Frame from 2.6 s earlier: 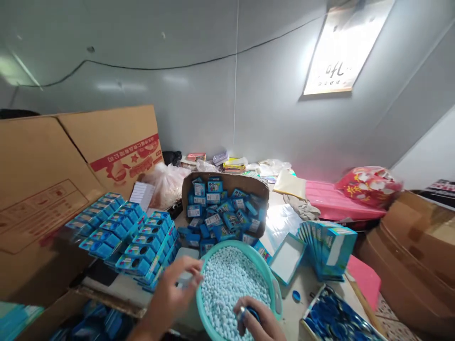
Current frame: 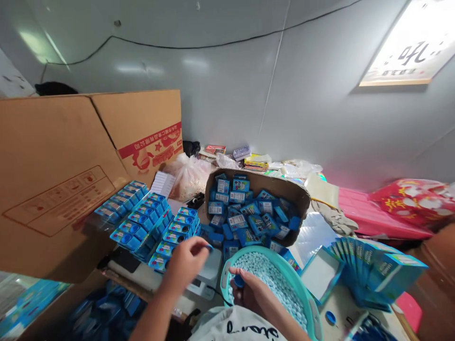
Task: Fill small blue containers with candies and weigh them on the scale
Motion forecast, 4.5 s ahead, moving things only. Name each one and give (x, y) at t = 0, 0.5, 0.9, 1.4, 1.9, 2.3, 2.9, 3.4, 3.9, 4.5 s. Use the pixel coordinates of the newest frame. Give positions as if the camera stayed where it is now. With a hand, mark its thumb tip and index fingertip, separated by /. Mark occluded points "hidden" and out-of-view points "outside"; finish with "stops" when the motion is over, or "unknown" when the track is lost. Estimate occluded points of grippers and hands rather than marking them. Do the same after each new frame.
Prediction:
stack of round blue lids: (238, 282) (246, 280) (245, 290) (252, 301) (231, 296) hidden hidden hidden hidden hidden
left hand: (204, 248)/(207, 249) (187, 225)/(181, 224) unknown
right hand: (241, 268)/(231, 271) (248, 264)/(239, 267) (244, 271)/(236, 274) (252, 284)/(245, 283) (234, 286)/(236, 293) (246, 279)/(244, 283) (244, 282)/(244, 291) (260, 278)/(243, 291) (253, 274)/(229, 283) (273, 276)/(259, 277)

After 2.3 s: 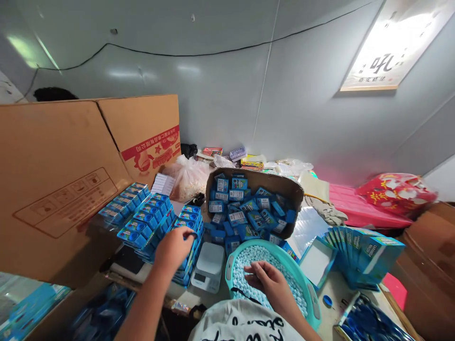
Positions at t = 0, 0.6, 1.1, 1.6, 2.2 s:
right hand: (253, 262)/(250, 269) (251, 266)/(251, 276) (265, 263)/(250, 276) (259, 258)/(237, 269) (276, 260)/(263, 264)

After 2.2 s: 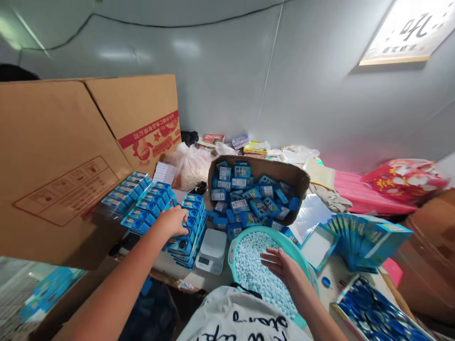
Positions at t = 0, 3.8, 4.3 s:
tray of small blue candy boxes: (186, 224) (178, 217) (176, 217)
left hand: (185, 232)/(184, 222) (179, 237)/(175, 227) (178, 239)/(174, 230)
right hand: (279, 246)/(265, 249) (183, 246)/(175, 243) (187, 251)/(180, 244)

